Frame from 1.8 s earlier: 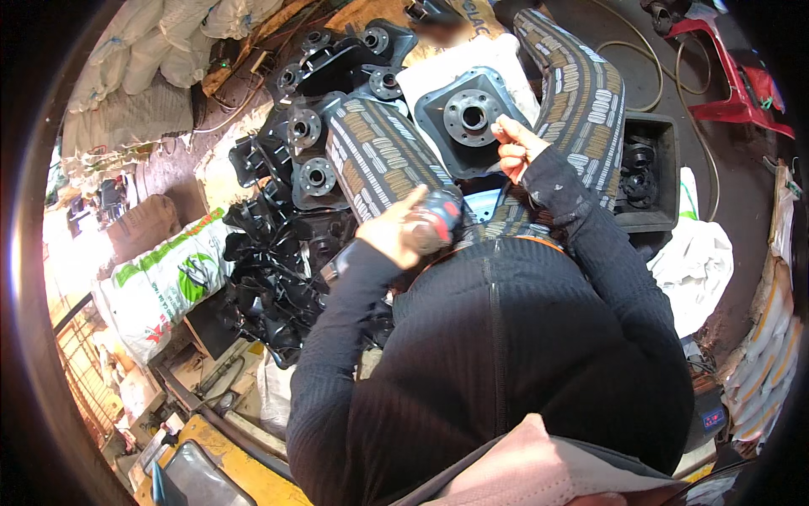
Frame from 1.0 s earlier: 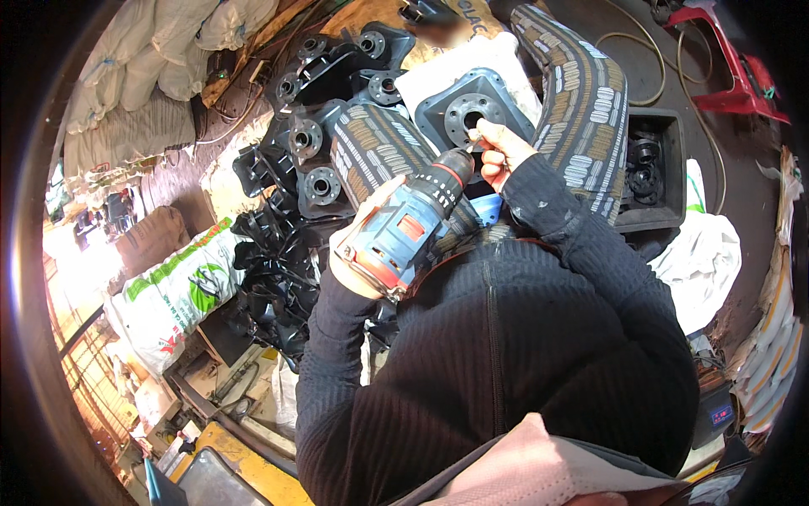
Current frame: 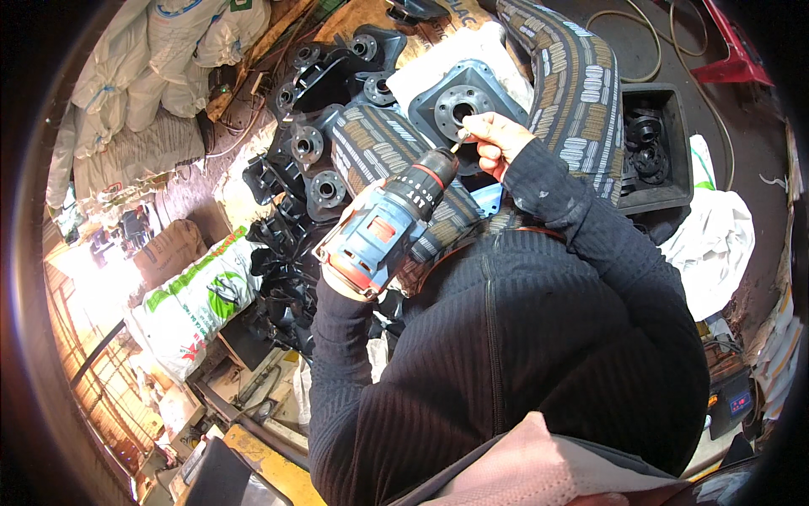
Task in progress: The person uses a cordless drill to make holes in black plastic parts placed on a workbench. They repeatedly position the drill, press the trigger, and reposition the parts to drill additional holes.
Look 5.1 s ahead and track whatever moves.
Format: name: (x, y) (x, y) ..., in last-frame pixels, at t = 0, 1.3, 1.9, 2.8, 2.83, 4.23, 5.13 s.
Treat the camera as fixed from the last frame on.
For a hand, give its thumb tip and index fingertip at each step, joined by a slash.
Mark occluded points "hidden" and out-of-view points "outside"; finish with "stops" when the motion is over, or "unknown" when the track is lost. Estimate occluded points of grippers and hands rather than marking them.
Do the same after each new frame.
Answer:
blue and red cordless drill: (386, 225) (370, 154) (362, 138) (384, 142) (385, 140) (433, 197) (402, 186)
black plastic horn with round flange: (461, 113) (454, 121) (449, 119) (455, 129) (456, 128) (461, 113) (461, 113)
left hand: (398, 226)/(395, 184) (384, 185)/(380, 160) (381, 175)/(371, 142) (391, 176)/(383, 155) (390, 176)/(382, 157) (444, 217)/(452, 192) (423, 211)/(437, 181)
right hand: (472, 122)/(473, 128) (464, 100)/(475, 110) (452, 95)/(472, 110) (458, 107)/(483, 115) (458, 107)/(484, 115) (510, 113)/(485, 96) (497, 116)/(486, 113)

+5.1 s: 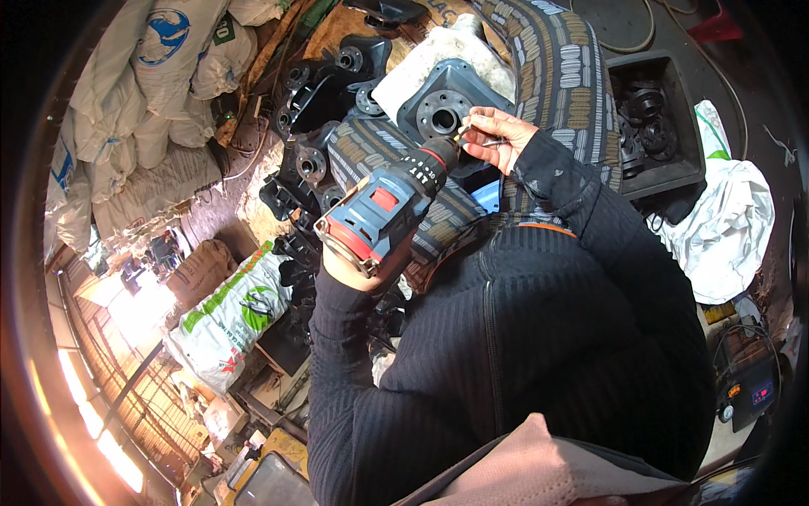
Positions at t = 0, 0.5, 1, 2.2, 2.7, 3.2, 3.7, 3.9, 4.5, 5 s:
blue and red cordless drill: (383, 210) (376, 178) (377, 138) (384, 110) (389, 117) (414, 231) (407, 231) (396, 230) (389, 226) (383, 229)
handful of small screws: (488, 140) hidden hidden hidden hidden (504, 141) (502, 147) (502, 143) (497, 147) (487, 144)
left hand: (408, 230)/(415, 202) (392, 201)/(390, 168) (395, 164)/(389, 137) (397, 142)/(388, 113) (405, 149)/(390, 123) (427, 247)/(430, 225) (423, 249)/(425, 229) (416, 246)/(418, 231) (409, 252)/(412, 232) (404, 249)/(402, 228)
right hand: (478, 116)/(469, 114) (483, 110)/(474, 111) (462, 115)/(466, 121) (456, 108)/(460, 110) (457, 113)/(460, 116) (499, 120)/(480, 109) (492, 123)/(474, 114) (491, 123)/(473, 115) (486, 153)/(465, 130) (476, 144)/(455, 123)

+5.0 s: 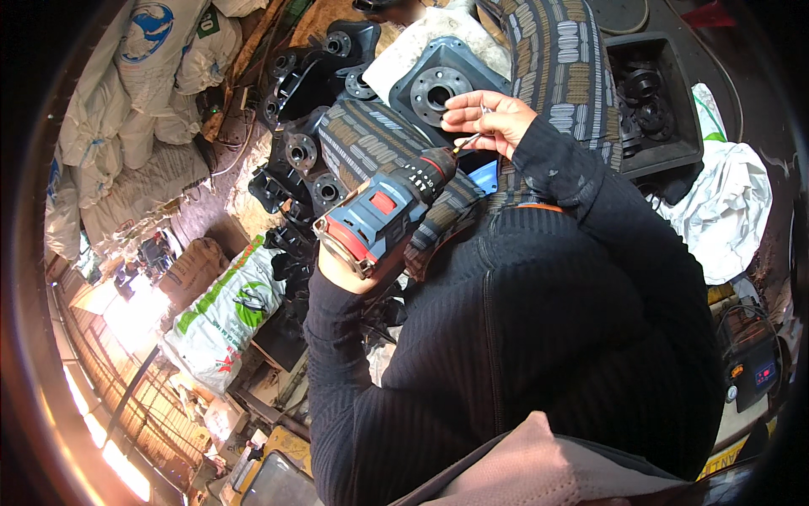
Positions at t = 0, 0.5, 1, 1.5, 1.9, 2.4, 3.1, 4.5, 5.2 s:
blue and red cordless drill: (380, 211) (374, 187) (393, 184) (404, 185) (382, 183) (418, 209) (390, 189) (409, 169) (386, 186)
black plastic horn with round flange: (440, 96) (440, 100) (440, 106) (441, 104) (438, 95) (438, 95) (438, 95) (423, 124) (408, 103)
handful of small screws: (485, 123) (486, 109) (487, 99) (486, 102) (501, 121) (504, 136) (496, 140) hidden hidden
left hand: (403, 232)/(401, 210) (385, 205)/(385, 183) (400, 198)/(393, 162) (415, 194)/(401, 149) (404, 202)/(409, 178) (437, 226)/(442, 204) (414, 201)/(423, 180) (408, 163)/(413, 134) (405, 199)/(408, 164)
right hand: (474, 123)/(452, 102) (475, 84)/(468, 85) (456, 88)/(460, 102) (456, 91)/(460, 106) (491, 100)/(476, 93) (496, 117)/(477, 111) (487, 117)/(469, 110) (453, 126)/(458, 129) (438, 109)/(440, 116)

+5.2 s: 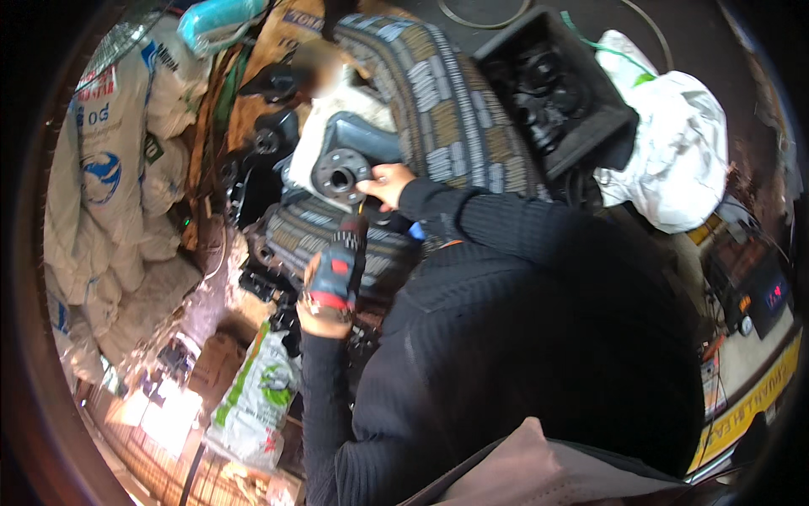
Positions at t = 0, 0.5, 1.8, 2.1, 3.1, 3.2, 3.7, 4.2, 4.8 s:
blue and red cordless drill: (335, 272) (387, 293) stops
black plastic horn with round flange: (341, 176) (274, 246) (265, 249) stops
round black flange with holes: hidden (538, 125) hidden (524, 113) (386, 68) (367, 103) (332, 140) (338, 159) (344, 181)
square black plastic horn: hidden hidden hidden hidden hidden (446, 340) (397, 313) (262, 225) (341, 177)
left hand: (351, 280)/(343, 251) (259, 302)/(256, 280) (316, 315)/(324, 311) (336, 316)/(341, 315) (449, 314)/(442, 317) (465, 312)/(457, 316) (438, 296)/(430, 295) (304, 273)/(278, 260) (373, 246)/(356, 224)
right hand: (357, 184)/(363, 187) (315, 258)/(323, 249) (550, 145)/(552, 115) (548, 140)/(539, 103) (416, 22)/(413, 34) (372, 57)/(383, 65) (340, 87)/(345, 84) (413, 80)/(417, 82) (366, 173)/(364, 165)

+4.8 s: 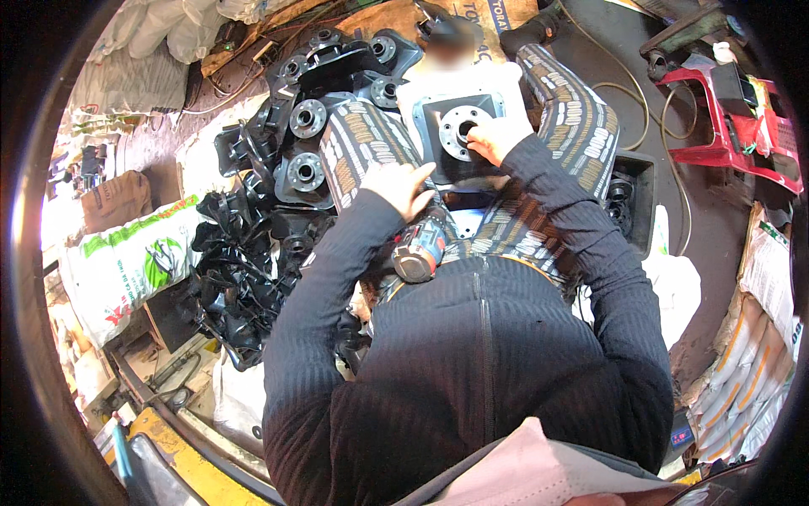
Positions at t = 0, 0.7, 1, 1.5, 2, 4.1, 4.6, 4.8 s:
blue and red cordless drill: (421, 245) (405, 245) (382, 217) (378, 210) (384, 209) (373, 126) (382, 144) (392, 130)
left hand: (429, 199)/(430, 170) (393, 260)/(401, 212) (394, 240)/(398, 192) (391, 235)/(402, 202) (390, 237)/(401, 204) (378, 158)/(377, 128) (377, 171)/(372, 151) (391, 159)/(384, 139)
right hand: (472, 144)/(475, 138) (473, 132)/(471, 118) (502, 146)/(486, 130) (487, 161)/(475, 162) (480, 164)/(468, 174) (464, 131)/(471, 143) stops

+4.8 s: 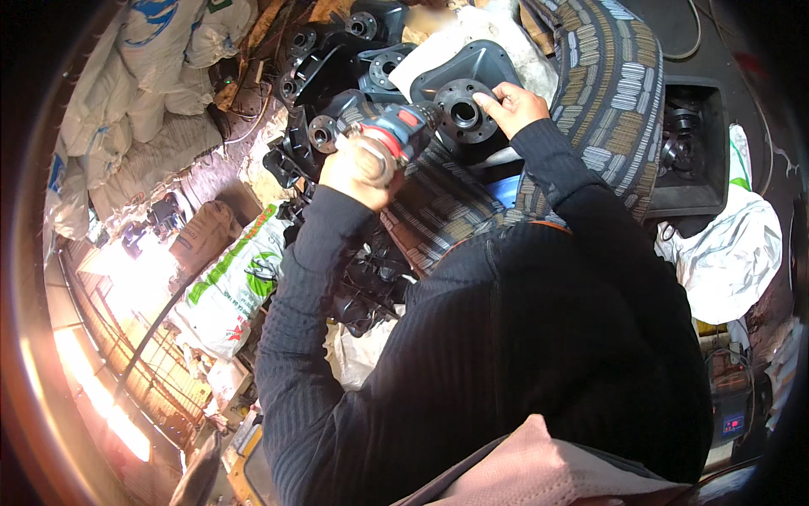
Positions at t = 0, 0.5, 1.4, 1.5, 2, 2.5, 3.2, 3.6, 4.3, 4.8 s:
blue and red cordless drill: (389, 139) (415, 231) (436, 241) (431, 234) (382, 170) (399, 148) (413, 150) (418, 137) (439, 232) (451, 248)
handful of small screws: hidden (524, 134) (505, 145) (507, 139) hidden hidden hidden (517, 120) (520, 151) (508, 160)
left hand: (398, 174)/(385, 152) (431, 255)/(430, 228) (413, 233)/(434, 199) (428, 240)/(436, 204) (404, 197)/(400, 170) (417, 178)/(412, 146) (416, 168)/(411, 125) (415, 163)/(416, 131) (443, 242)/(454, 204) (451, 260)/(441, 206)
right hand: (472, 102)/(491, 103) (526, 115)/(504, 106) (507, 125)/(503, 116) (507, 123)/(499, 114) (507, 99)/(500, 98) (490, 105)/(492, 105) (487, 109)/(489, 112) (487, 108)/(489, 111) (521, 125)/(503, 121) (504, 132)/(487, 133)

